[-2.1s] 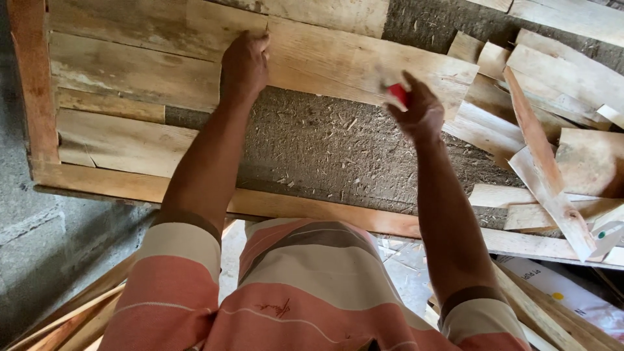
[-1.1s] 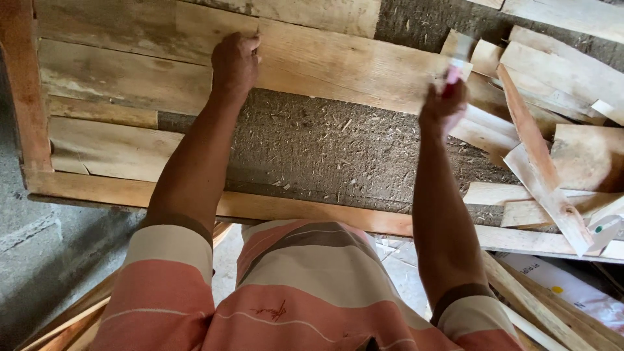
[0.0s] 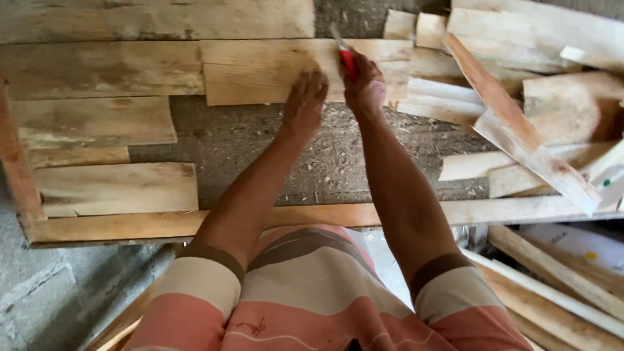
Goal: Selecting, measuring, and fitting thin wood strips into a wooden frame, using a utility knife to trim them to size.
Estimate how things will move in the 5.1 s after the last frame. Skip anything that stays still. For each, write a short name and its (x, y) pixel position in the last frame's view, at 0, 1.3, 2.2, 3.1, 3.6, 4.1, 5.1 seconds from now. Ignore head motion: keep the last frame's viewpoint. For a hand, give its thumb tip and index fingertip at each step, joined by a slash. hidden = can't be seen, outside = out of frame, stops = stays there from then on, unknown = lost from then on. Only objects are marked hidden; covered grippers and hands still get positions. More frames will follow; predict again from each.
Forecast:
red utility knife: (346, 59) (623, 165) (500, 162) (366, 154) (377, 141) (401, 110) (465, 112)
narrow tan wood slat: (606, 162) outside (564, 96) (360, 76) (347, 94) (347, 94) (494, 43)
left hand: (313, 106)/(326, 79) (319, 100)/(344, 80) (324, 91)/(333, 78) (314, 97)/(331, 84) (309, 94)/(326, 73) (309, 98)/(329, 77) (326, 108)/(324, 79)
right hand: (344, 66)/(353, 52) (600, 168)/(618, 172) (491, 167)/(518, 159) (360, 165)/(383, 143) (376, 143)/(379, 141) (396, 119)/(399, 104) (453, 124)/(487, 107)

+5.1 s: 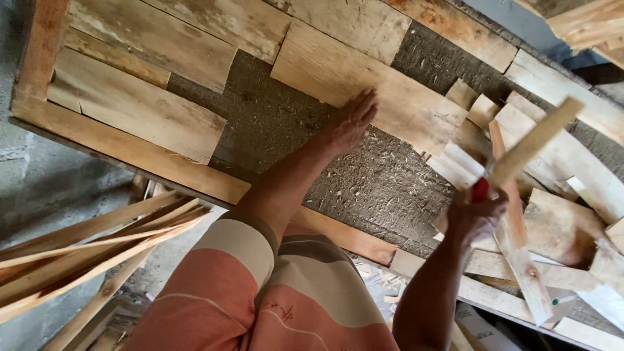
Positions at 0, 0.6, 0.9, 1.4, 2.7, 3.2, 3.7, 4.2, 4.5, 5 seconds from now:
wide wood veneer sheet: (369, 95) (369, 95) (369, 95) (369, 95) (369, 95) (369, 95) (377, 95) (370, 130) (372, 117) (361, 100)
red utility knife: (481, 188) (380, 108) (303, 78) (301, 68) (298, 69) (299, 67) (305, 98) (303, 167) (318, 199) (359, 188)
narrow tan wood slat: (534, 142) (502, 172) stops
left hand: (368, 128)/(379, 102) (373, 145)/(378, 98) (372, 148)/(372, 105) (367, 147)/(362, 101) (383, 127)/(380, 90) (364, 150)/(370, 124) (254, 90)/(287, 94) (292, 134)/(293, 134) (283, 168)/(283, 169) (314, 179)/(311, 175)
right hand: (465, 193)/(501, 192) (384, 119)/(379, 104) (320, 87)/(313, 76) (316, 76)/(308, 63) (319, 82)/(309, 69) (319, 75)/(308, 68) (322, 105)/(313, 96) (318, 173)/(311, 166) (310, 209)/(316, 203) (348, 207)/(353, 209)

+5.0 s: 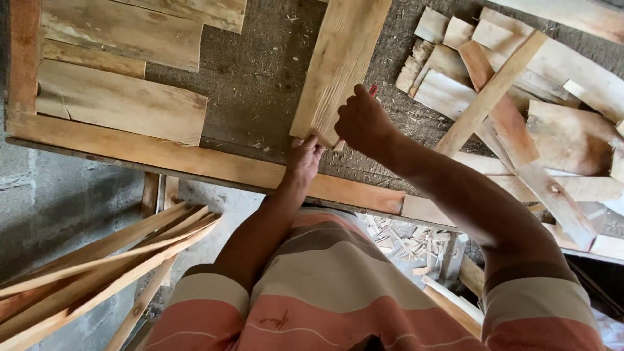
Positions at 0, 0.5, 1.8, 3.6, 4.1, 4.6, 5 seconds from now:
wide wood veneer sheet: (346, 54) (331, 62) stops
red utility knife: (359, 112) (366, 112) (395, 142) hidden outside outside outside
left hand: (316, 133)/(313, 130) (313, 154)/(314, 153) (324, 151)/(338, 135) (320, 137)/(341, 125) stops
right hand: (353, 134)/(358, 135) (361, 130)/(364, 131) (387, 152)/(389, 147) unknown

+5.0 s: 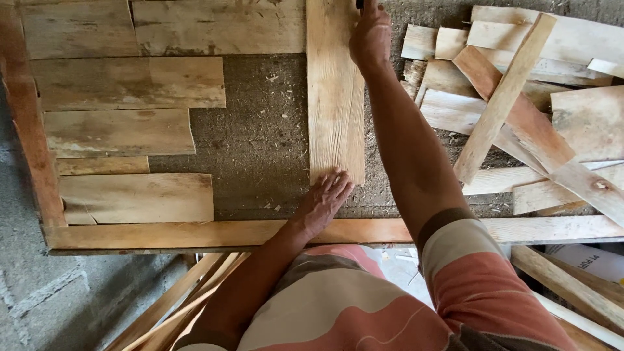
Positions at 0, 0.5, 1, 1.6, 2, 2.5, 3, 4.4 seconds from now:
red utility knife: (360, 5) (360, 8) (356, 14) (355, 21) (356, 31) (355, 39) (356, 48) (351, 86)
left hand: (339, 200)/(351, 181) (335, 197)/(351, 180) (331, 185)/(345, 172) (333, 181)/(348, 171) (332, 180)/(345, 170) stops
right hand: (367, 20)/outside (359, 17)/outside (364, 31)/(361, 5) (366, 43)/(363, 8) (366, 58)/(364, 20) (365, 66)/(361, 25) (370, 83)/(364, 44) (362, 117)/(358, 82)

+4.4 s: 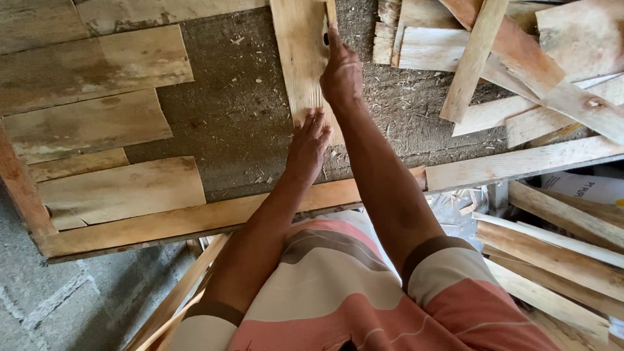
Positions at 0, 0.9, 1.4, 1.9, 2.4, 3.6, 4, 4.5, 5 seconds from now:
red utility knife: (327, 35) (331, 75) (332, 81) (334, 95) (336, 107) (346, 144) (343, 152) (354, 169) (407, 122)
left hand: (318, 141)/(331, 128) (314, 143)/(329, 126) (309, 143)/(330, 121) (312, 140)/(332, 123) (309, 143)/(329, 123) (310, 139)/(334, 122) (328, 130)/(334, 125) (327, 138)/(329, 127) (311, 113)/(314, 104)
right hand: (344, 70)/(334, 29) (346, 102)/(336, 63) (331, 116)/(334, 73) (349, 124)/(339, 87) (351, 137)/(340, 104) (359, 168)/(346, 143) (355, 175)/(346, 145) (364, 191)/(358, 166) (410, 134)/(413, 130)

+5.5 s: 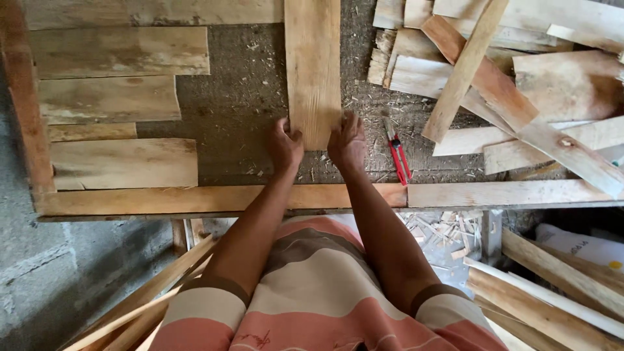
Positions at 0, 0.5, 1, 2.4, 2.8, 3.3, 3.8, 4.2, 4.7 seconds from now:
wide wood veneer sheet: (313, 66) (307, 69) (311, 75) (329, 97) (347, 98) (331, 102) (328, 90) (324, 84) (302, 79)
thin pale veneer offcut: hidden (327, 70) (338, 73) (358, 90) (374, 106) (539, 93) (543, 100) stops
left hand: (295, 128)/(286, 119) (304, 128)/(295, 131) (302, 142)/(294, 138) (304, 156)/(297, 148) (305, 156)/(298, 147) (296, 161)/(295, 152) (284, 148)/(286, 145) (273, 142)/(277, 139) (261, 146)/(267, 134)
right hand: (339, 124)/(345, 115) (329, 127)/(323, 135) (336, 138)/(337, 142) (336, 163)/(336, 166) (350, 153)/(347, 162) (480, 101)/(470, 96) (473, 115)/(508, 122) (369, 112)/(368, 98) (355, 81)/(342, 65)

